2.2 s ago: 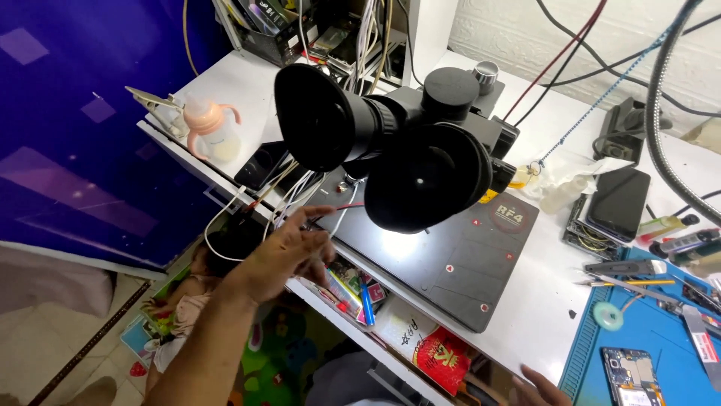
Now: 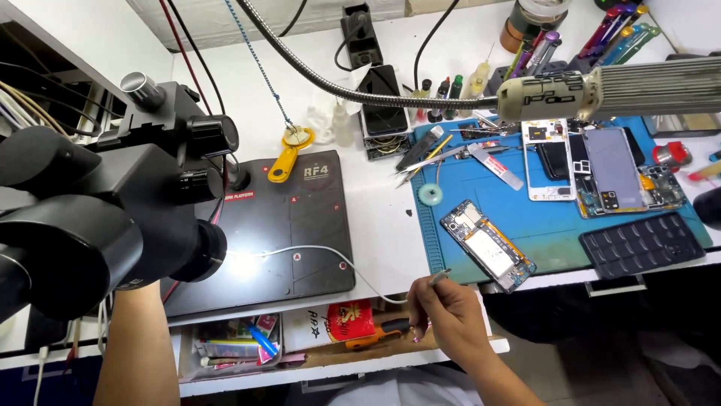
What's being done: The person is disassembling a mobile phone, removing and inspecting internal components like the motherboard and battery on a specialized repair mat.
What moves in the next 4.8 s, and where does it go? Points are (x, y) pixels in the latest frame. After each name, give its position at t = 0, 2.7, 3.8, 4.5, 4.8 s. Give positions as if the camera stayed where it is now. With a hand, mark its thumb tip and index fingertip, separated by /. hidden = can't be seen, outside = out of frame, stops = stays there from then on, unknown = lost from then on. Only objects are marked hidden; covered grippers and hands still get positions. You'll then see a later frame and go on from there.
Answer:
thick white charging cable: hidden (10, 372) (302, 320) (247, 332) (250, 320)
thin gray-white cable: (336, 253) (327, 237) (305, 282) stops
left hand: (36, 137)/(45, 142) outside (187, 323)/(179, 303) (418, 325)/(422, 302) (411, 255)/(417, 229)
right hand: (419, 282)/(409, 306) (405, 309)/(408, 301) (418, 301)/(403, 301) (420, 328)/(406, 326) (488, 277)/(513, 237)

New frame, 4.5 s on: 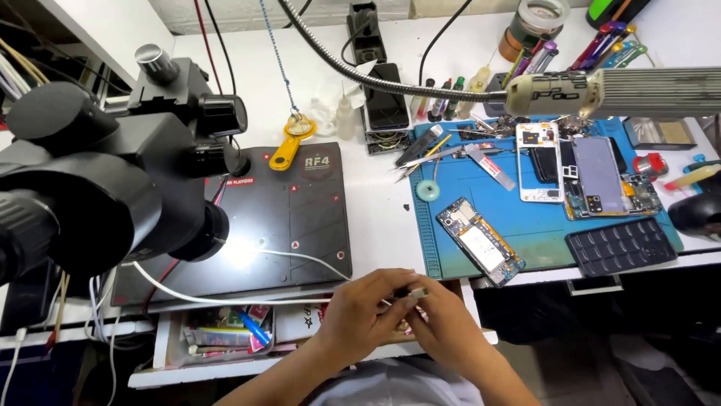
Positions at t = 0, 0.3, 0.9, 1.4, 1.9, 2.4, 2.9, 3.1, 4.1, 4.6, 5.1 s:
opened smartphone with exposed battery: (480, 241) (473, 233) (449, 219) (365, 208) (359, 202) (345, 197) (348, 194) (350, 194) (352, 181) (360, 181) (362, 199)
thick white charging cable: (242, 301) (246, 290) (253, 285) (260, 287) (267, 277) (266, 294) (269, 284) (269, 284) (261, 281) (257, 284) (263, 289)
left hand: (411, 299)/(415, 277) (406, 235)/(412, 211) (426, 246)/(428, 240) (374, 215)/(390, 200) (372, 210)/(390, 196) (358, 204)/(357, 192) (382, 227)/(369, 206) (381, 229)/(368, 207) (385, 214)/(376, 194) (384, 207)/(381, 181) (373, 217)/(388, 190)
right hand: (410, 306)/(397, 304) (476, 263)/(500, 226) (439, 257)/(480, 206) (420, 223)/(398, 212) (429, 233)/(413, 223) (398, 245)/(408, 247) (398, 242)/(392, 238) (398, 244)/(391, 240) (396, 225)/(393, 225) (425, 251)/(432, 243) (398, 280)/(420, 251)

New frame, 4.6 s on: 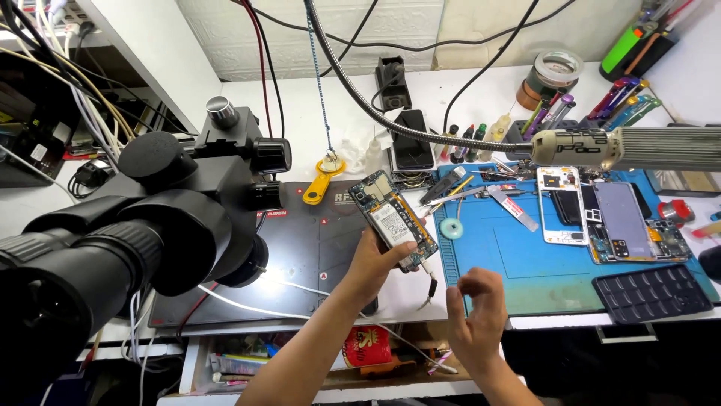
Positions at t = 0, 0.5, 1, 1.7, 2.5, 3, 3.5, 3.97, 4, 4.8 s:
opened smartphone with exposed battery: (393, 220) (397, 237) (403, 252) (400, 252) (420, 239) (371, 250) (364, 253) (369, 256) (369, 256) (460, 272)
thick white charging cable: (291, 315) (296, 320) (291, 299) (269, 331) (291, 327) (294, 319) (290, 325) (291, 318) (291, 318) (279, 324)
left hand: (415, 244)/(411, 220) (406, 254)/(418, 228) (382, 248)/(390, 220) (378, 227)/(382, 218) (415, 259)/(393, 208) (383, 248)/(369, 207) (373, 245)/(383, 218) (375, 250)/(385, 222) (374, 249)/(382, 220) (453, 246)/(464, 262)
right hand: (455, 290)/(461, 282) (428, 318)/(451, 289) (442, 284)/(432, 267) (409, 293)/(405, 277) (431, 280)/(422, 263) (403, 304)/(396, 270) (405, 298)/(408, 294) (411, 306)/(411, 300) (412, 308)/(411, 302) (542, 234)/(552, 232)

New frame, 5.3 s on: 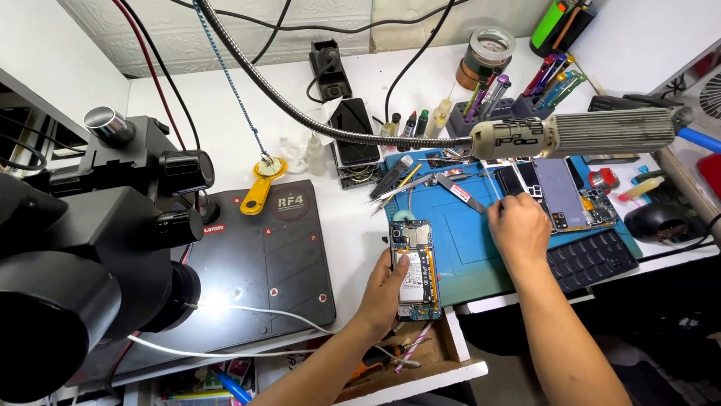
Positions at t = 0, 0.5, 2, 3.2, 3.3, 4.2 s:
opened smartphone with exposed battery: (415, 270) (414, 262) (410, 261) (407, 262) (410, 263) (437, 289)
white phone midframe: (506, 183) (489, 212) (408, 259) (409, 262) (412, 262) (436, 284)
left hand: (405, 257)/(413, 243) (396, 250)/(409, 239) (387, 253)/(402, 238) (383, 251)/(403, 247) (387, 253)/(406, 250) (415, 261)/(432, 274)
right hand: (500, 204)/(507, 210) (523, 242)/(517, 240) (443, 280)/(440, 275) (445, 282)/(433, 306) (464, 277)/(443, 298) (445, 225)/(437, 245)

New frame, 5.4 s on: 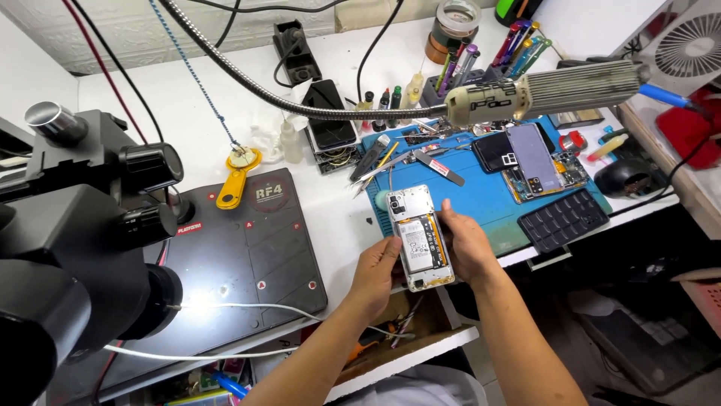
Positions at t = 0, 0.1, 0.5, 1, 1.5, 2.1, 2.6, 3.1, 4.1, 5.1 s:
opened smartphone with exposed battery: (419, 241) (421, 242) (422, 243) (413, 241) (407, 234) (405, 232) (403, 235) (401, 232) (400, 231) (392, 224)
white phone midframe: (419, 237) (421, 238) (422, 239) (413, 236) (406, 230) (404, 228) (402, 231) (399, 229) (398, 228) (390, 219)
left hand: (396, 234)/(413, 239) (399, 235)/(416, 244) (400, 236)/(415, 242) (392, 235)/(408, 236) (386, 233)/(402, 233) (383, 236)/(400, 233) (384, 237)/(396, 229) (381, 236)/(394, 229) (378, 235)/(389, 227) (382, 238)/(380, 222)
right hand: (443, 198)/(413, 223) (451, 203)/(418, 224) (447, 206)/(421, 229) (435, 226)/(426, 241) (438, 230)/(425, 254) (457, 251)/(434, 259) (457, 247)/(433, 257) (547, 180)/(548, 163) (442, 212)/(426, 219) (406, 274)/(412, 249)

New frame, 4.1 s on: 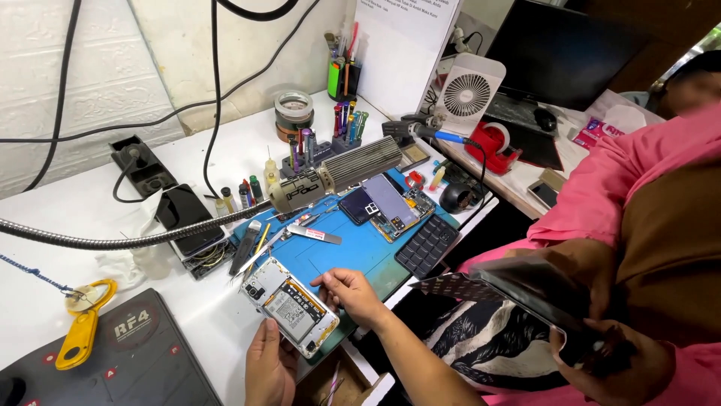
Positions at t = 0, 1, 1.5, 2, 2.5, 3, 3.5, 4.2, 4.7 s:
opened smartphone with exposed battery: (291, 308) (276, 305) (268, 303) (271, 309) (278, 311) (264, 314) (265, 310) (281, 312) (281, 312)
white phone midframe: (288, 306) (273, 302) (267, 298) (271, 305) (278, 307) (263, 309) (264, 305) (279, 308) (280, 308)
left hand: (269, 320)/(280, 307) (273, 322)/(268, 307) (277, 324)/(255, 296) (298, 331)/(254, 294) (299, 334)/(261, 295) (286, 333)/(264, 296) (279, 333)/(267, 297) (289, 327)/(276, 302) (289, 326)/(278, 301)
right hand: (323, 276)/(312, 286) (301, 351)/(299, 325) (304, 348)/(291, 332) (310, 342)/(293, 321) (311, 336)/(292, 311) (298, 350)/(279, 339) (303, 345)/(274, 343) (313, 324)/(314, 312) (309, 340)/(316, 320)

